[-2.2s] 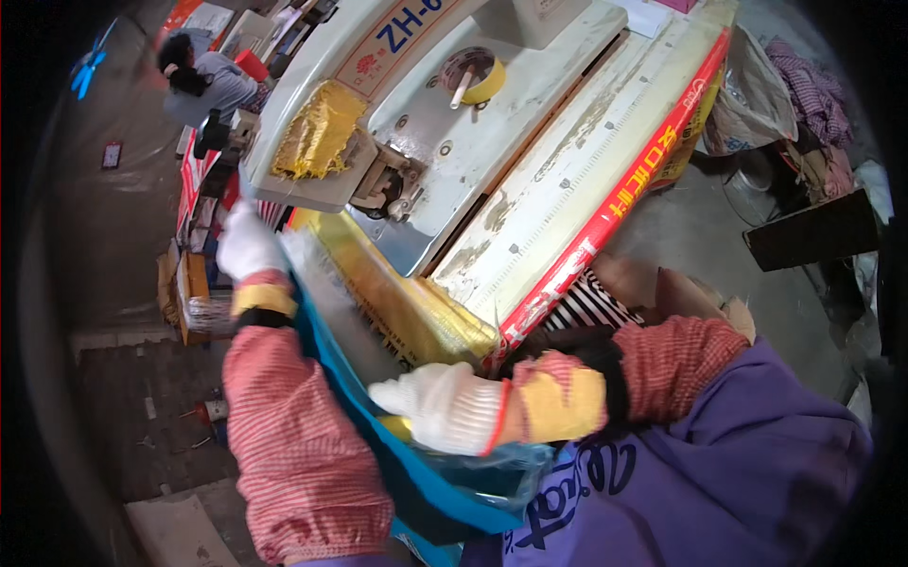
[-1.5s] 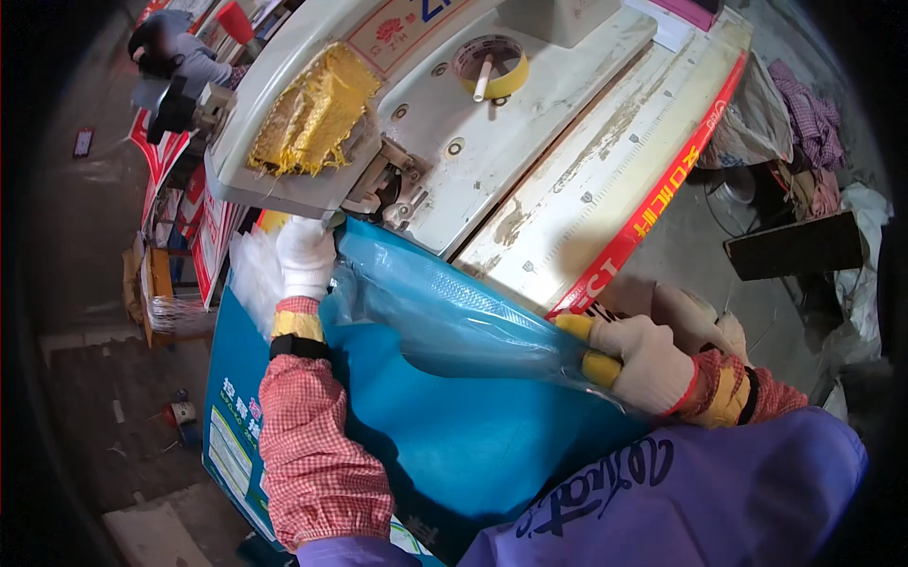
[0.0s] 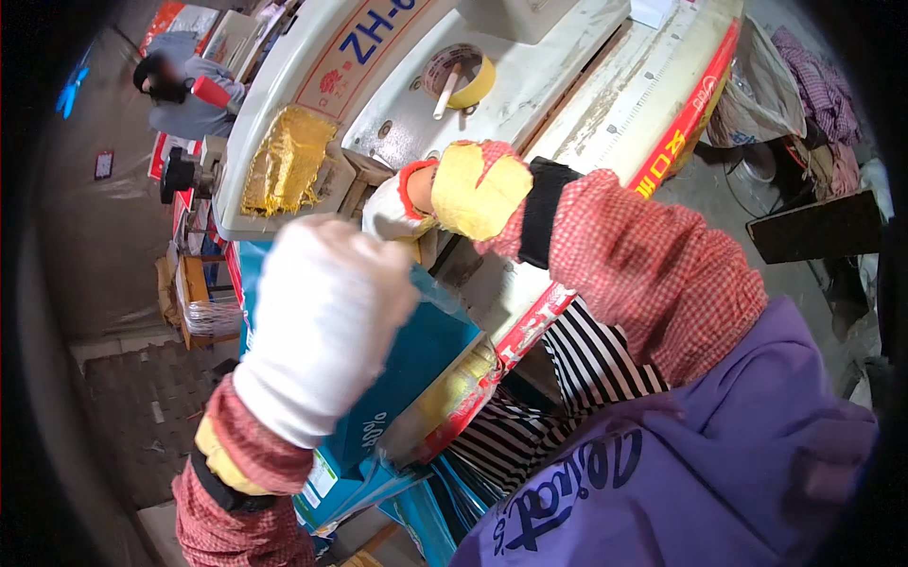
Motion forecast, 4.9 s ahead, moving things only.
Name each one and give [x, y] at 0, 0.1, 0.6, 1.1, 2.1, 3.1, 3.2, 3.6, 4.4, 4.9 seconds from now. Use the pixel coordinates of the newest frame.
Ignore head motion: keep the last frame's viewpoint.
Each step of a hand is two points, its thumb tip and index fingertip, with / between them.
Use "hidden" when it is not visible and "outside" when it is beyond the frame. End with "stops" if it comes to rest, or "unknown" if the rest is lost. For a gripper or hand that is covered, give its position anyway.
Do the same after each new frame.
teal fertilizer bag with clear liner: [397, 376] [301, 298] [307, 344] [304, 349] [294, 347] [274, 334] [276, 343] [287, 341] [325, 365] [255, 341]
left hand: [397, 295]/[395, 267] [445, 338]/[457, 276] [384, 511]/[329, 493] [502, 495]/[475, 493] [484, 473]/[465, 470] [294, 497]/[293, 493] [353, 523]/[346, 523] [329, 462]/[296, 455] [320, 386]/[324, 365] [471, 389]/[462, 390]
right hand: [400, 243]/[400, 240] [411, 239]/[406, 231] [398, 273]/[394, 261] [416, 377]/[405, 371] [387, 279]/[377, 285] [380, 308]/[399, 308] [393, 312]/[401, 306] [389, 300]/[402, 307] [443, 283]/[439, 291] [401, 283]/[414, 281]

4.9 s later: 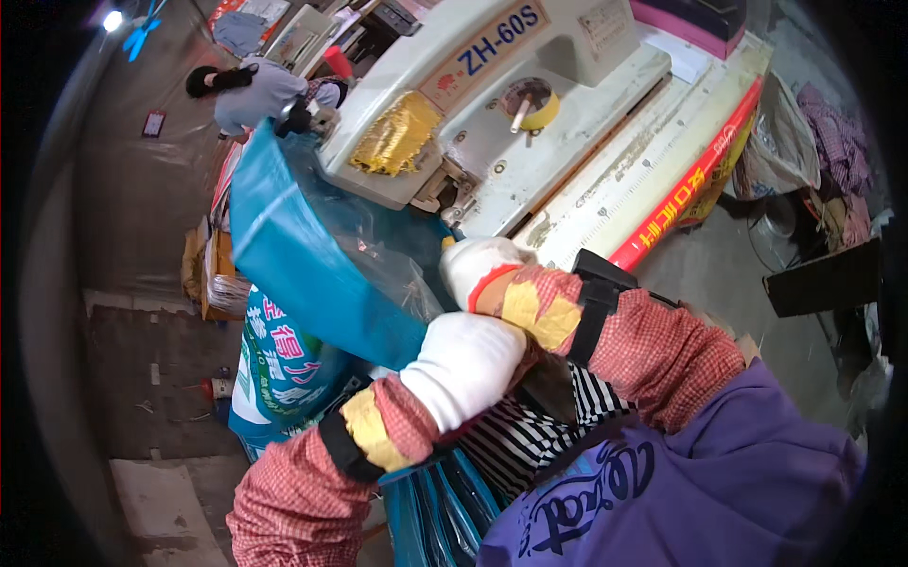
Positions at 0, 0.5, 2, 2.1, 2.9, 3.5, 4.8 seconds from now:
teal fertilizer bag with clear liner: [312, 291] [265, 292] [273, 398] [291, 396] [283, 469] [286, 471] [299, 535]
left hand: [506, 361]/[497, 362] [419, 315]/[420, 307] [308, 480]/[290, 466] [326, 490]/[313, 478] [379, 304]/[378, 319] [406, 278]/[409, 298] outside/[333, 559]
right hand: [452, 272]/[462, 274] [448, 283]/[433, 249] [449, 299]/[446, 289] [471, 349]/[466, 339] [432, 358]/[432, 348] [444, 448]/[424, 427] [412, 361]/[383, 354]

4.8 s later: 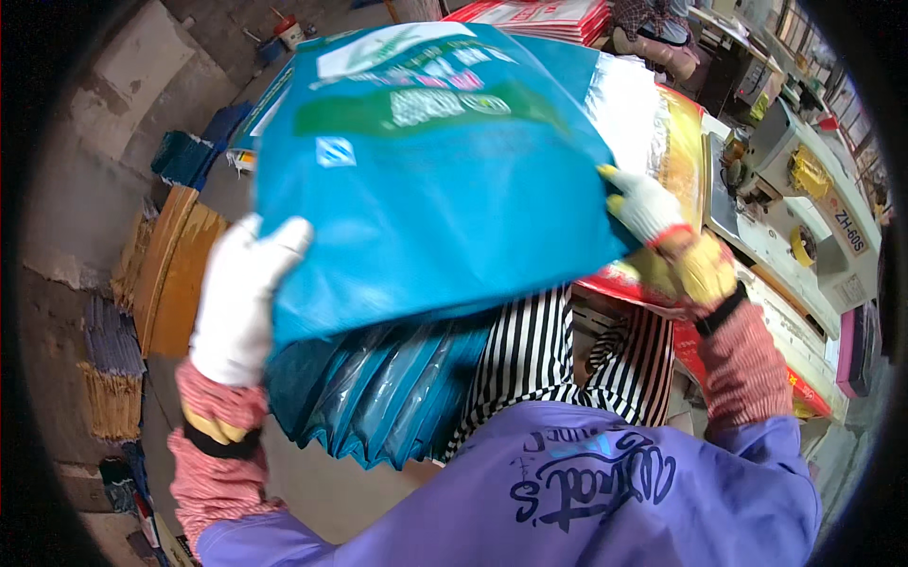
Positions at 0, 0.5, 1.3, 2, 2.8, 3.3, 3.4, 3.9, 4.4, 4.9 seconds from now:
teal fertilizer bag with clear liner: [426, 128] [277, 282] [357, 305] [338, 309] stops
teal fertilizer bag with clear liner: [553, 64] [553, 64] [553, 64] [479, 96] [458, 104] [468, 116] [468, 118] [460, 152] [450, 173] [433, 159]
left hand: [302, 225]/[310, 216] [308, 424]/[313, 433] [420, 359]/[400, 362] [572, 212]/[568, 207] [558, 116]/[552, 123] [528, 240]/[531, 235] [495, 334]/[493, 323] [624, 92]/[673, 78] [618, 91]/[631, 99] [602, 0]/outside
right hand: [615, 201]/[602, 168] [393, 254]/[402, 259] [512, 301]/[523, 295] [612, 152]/[603, 178] [582, 125]/[595, 152] [552, 81]/[554, 81] [590, 103]/[569, 96] [555, 80]/[545, 70] [533, 110]/[528, 112] [489, 174]/[484, 165]

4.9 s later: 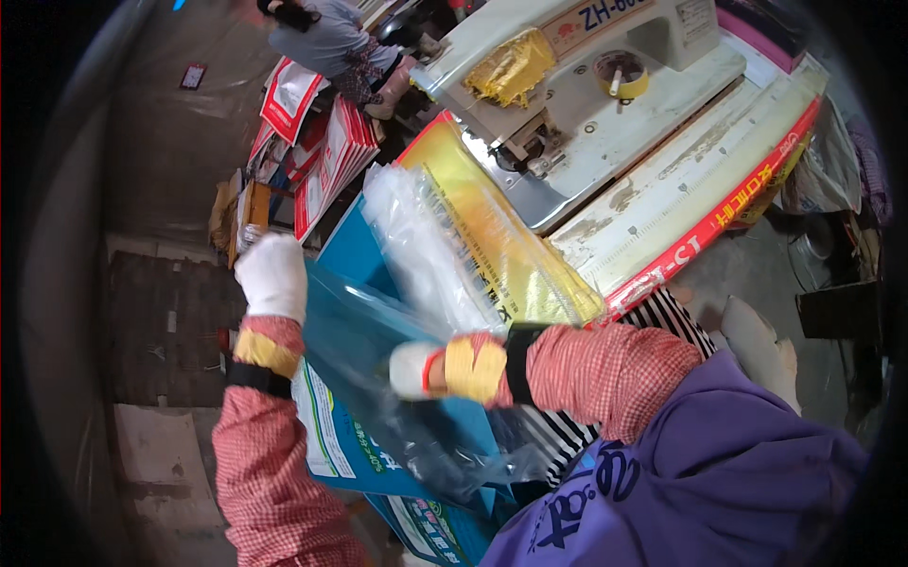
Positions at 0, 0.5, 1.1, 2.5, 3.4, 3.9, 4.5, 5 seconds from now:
teal fertilizer bag with clear liner: [376, 411] [414, 383] [414, 383] [492, 339] [419, 253] [389, 281] [380, 262] [375, 258]
left hand: [283, 251]/[283, 252] [299, 133]/[302, 129] [324, 123]/[332, 114] [461, 161]/[459, 157] [593, 306]/[571, 290] [548, 464]/[532, 459] [529, 399]/[510, 394] [588, 393]/[566, 388]
right hand: [405, 388]/[399, 381] [526, 350]/[517, 343] [528, 332]/[537, 314] [612, 303]/[630, 315] [515, 217]/[508, 210] [529, 257]/[525, 249] [512, 234]/[520, 222] [511, 251]/[518, 239]

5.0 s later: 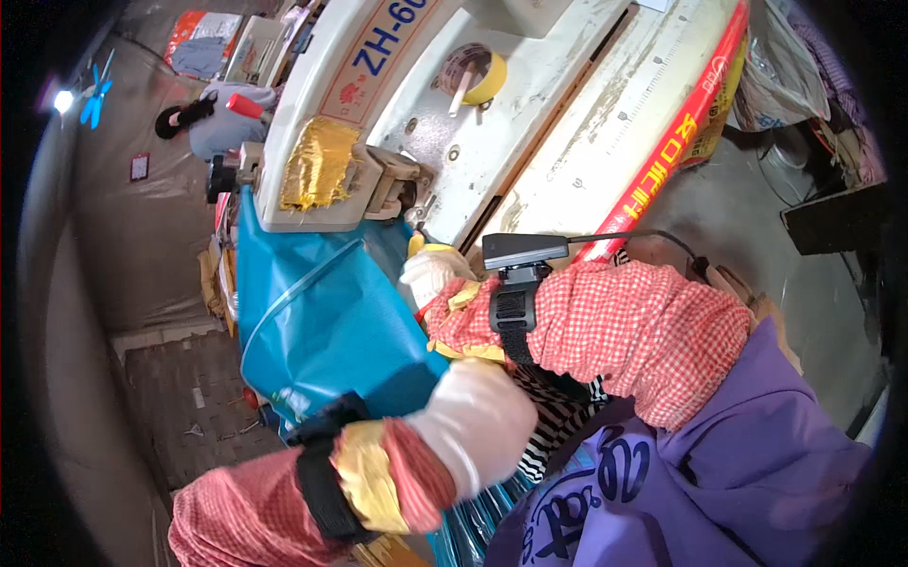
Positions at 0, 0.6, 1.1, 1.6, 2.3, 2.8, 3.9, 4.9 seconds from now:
teal fertilizer bag with clear liner: [326, 319] [335, 311] [330, 320] [328, 294] [330, 349] [357, 360] [316, 305] [238, 361]
left hand: [493, 443]/[471, 441] [436, 462]/[409, 429] [375, 387]/[374, 355] [311, 360]/[353, 331] [433, 496]/[430, 496] [520, 476]/[505, 472] [477, 390]/[493, 380] [188, 425]/[176, 416]
right hand: [429, 292]/[437, 274] [425, 258]/[441, 254] [422, 269]/[424, 263] [447, 284]/[436, 271] [406, 330]/[420, 313] [414, 285]/[413, 261] [312, 346]/[314, 348] [345, 360]/[344, 349]

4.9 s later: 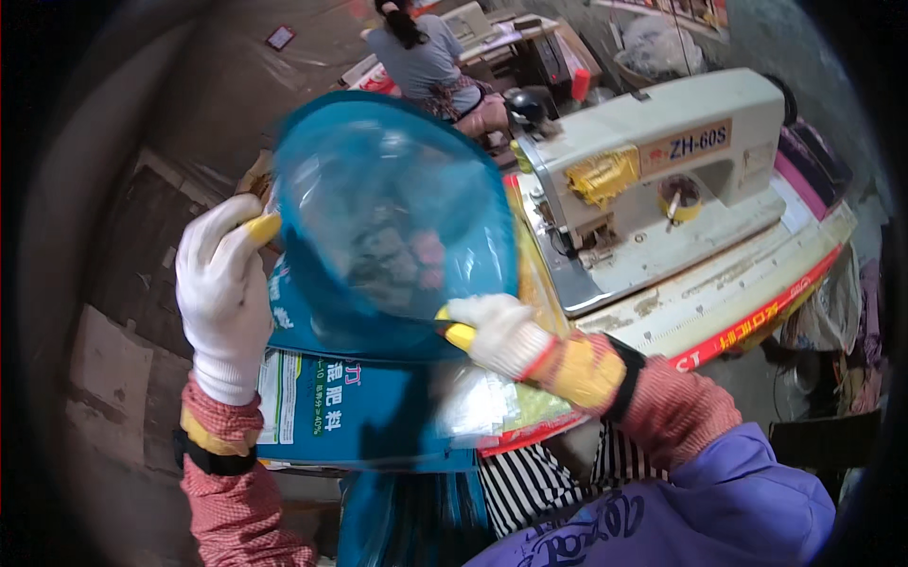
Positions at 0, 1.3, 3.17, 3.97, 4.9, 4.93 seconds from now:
teal fertilizer bag with clear liner: [376, 248] [370, 378] [379, 436] [352, 447] [400, 538] [394, 538]
left hand: [259, 256]/[268, 232] [283, 475]/[275, 463] outside [362, 562]/[357, 557] outside outside
right hand: [455, 329]/[455, 319] [476, 254]/[462, 246] [460, 559]/[438, 553] [492, 346]/[479, 332] [458, 478]/[457, 474] [474, 472]/[473, 469]

